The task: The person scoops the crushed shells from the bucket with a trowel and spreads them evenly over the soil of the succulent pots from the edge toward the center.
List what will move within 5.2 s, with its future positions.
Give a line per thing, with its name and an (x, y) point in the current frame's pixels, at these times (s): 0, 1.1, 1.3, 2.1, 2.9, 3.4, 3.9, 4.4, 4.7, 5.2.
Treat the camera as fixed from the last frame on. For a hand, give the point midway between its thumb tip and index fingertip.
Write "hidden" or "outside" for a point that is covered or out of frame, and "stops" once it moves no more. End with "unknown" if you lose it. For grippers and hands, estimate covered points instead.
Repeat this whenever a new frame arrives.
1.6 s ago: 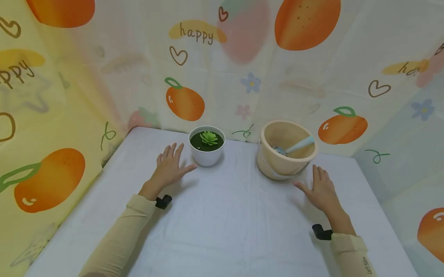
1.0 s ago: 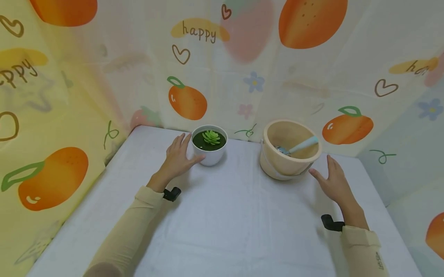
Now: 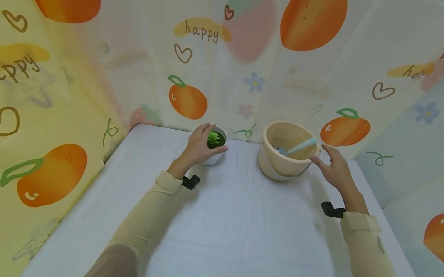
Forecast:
left hand: (216, 136) (243, 133) (247, 134) (260, 138) (267, 140) stops
right hand: (312, 149) (308, 142) (309, 142) (309, 138) (305, 139) (289, 135) (295, 132) stops

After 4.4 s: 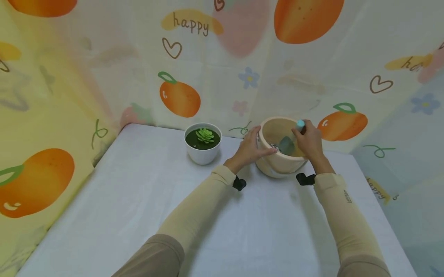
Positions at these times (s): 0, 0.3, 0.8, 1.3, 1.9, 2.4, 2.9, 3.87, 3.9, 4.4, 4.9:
right hand: (292, 126) (291, 128) (293, 127) (290, 128) (287, 129) (283, 129) (283, 128) (288, 127) (288, 126) (293, 126) (301, 124)

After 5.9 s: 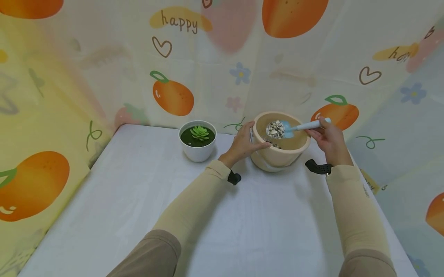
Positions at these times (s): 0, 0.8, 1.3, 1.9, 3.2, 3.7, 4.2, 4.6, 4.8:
light blue trowel: (297, 128) (298, 129) (299, 127) (297, 124) (279, 118) (266, 116) (252, 117) (242, 117) (238, 118)
left hand: (257, 132) (256, 133) (254, 133) (253, 134) (234, 126) (222, 125) (211, 123) (199, 123) (195, 123)
right hand: (314, 116) (316, 117) (316, 116) (316, 113) (297, 107) (283, 105) (269, 104) (259, 105) (254, 106)

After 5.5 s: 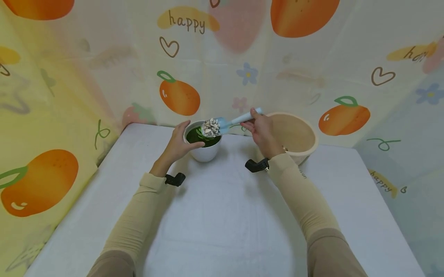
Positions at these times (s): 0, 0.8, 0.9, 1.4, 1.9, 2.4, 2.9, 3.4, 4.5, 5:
light blue trowel: (231, 122) (226, 125) (226, 125) (223, 124) (223, 124) (221, 124) (215, 125) stops
right hand: (246, 110) (240, 111) (238, 111) (235, 109) (235, 109) (235, 111) (228, 112) (225, 112) stops

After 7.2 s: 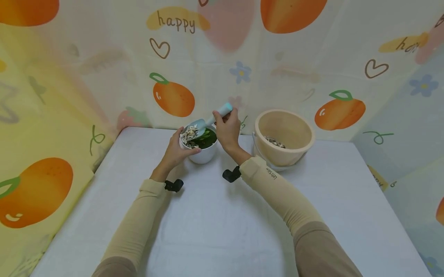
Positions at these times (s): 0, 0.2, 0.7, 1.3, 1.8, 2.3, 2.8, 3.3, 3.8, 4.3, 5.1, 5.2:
right hand: (214, 110) (214, 109) (211, 110) (210, 112) (211, 111) (210, 112) (208, 112) (208, 112) (205, 112) (203, 111) stops

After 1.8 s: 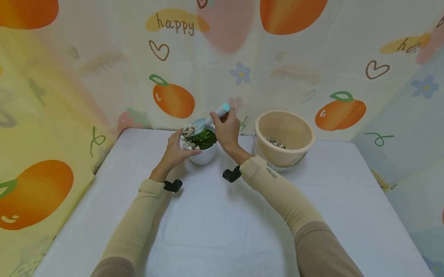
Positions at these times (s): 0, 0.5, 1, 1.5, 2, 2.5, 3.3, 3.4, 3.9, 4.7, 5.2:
light blue trowel: (208, 121) (207, 121) (206, 122) (206, 122) (204, 122) (203, 122) (203, 121) (203, 121) (207, 118) (219, 118) (229, 119)
right hand: (211, 113) (210, 113) (208, 113) (208, 113) (205, 113) (203, 113) (201, 112) (200, 112) (205, 108) (224, 109) (237, 111)

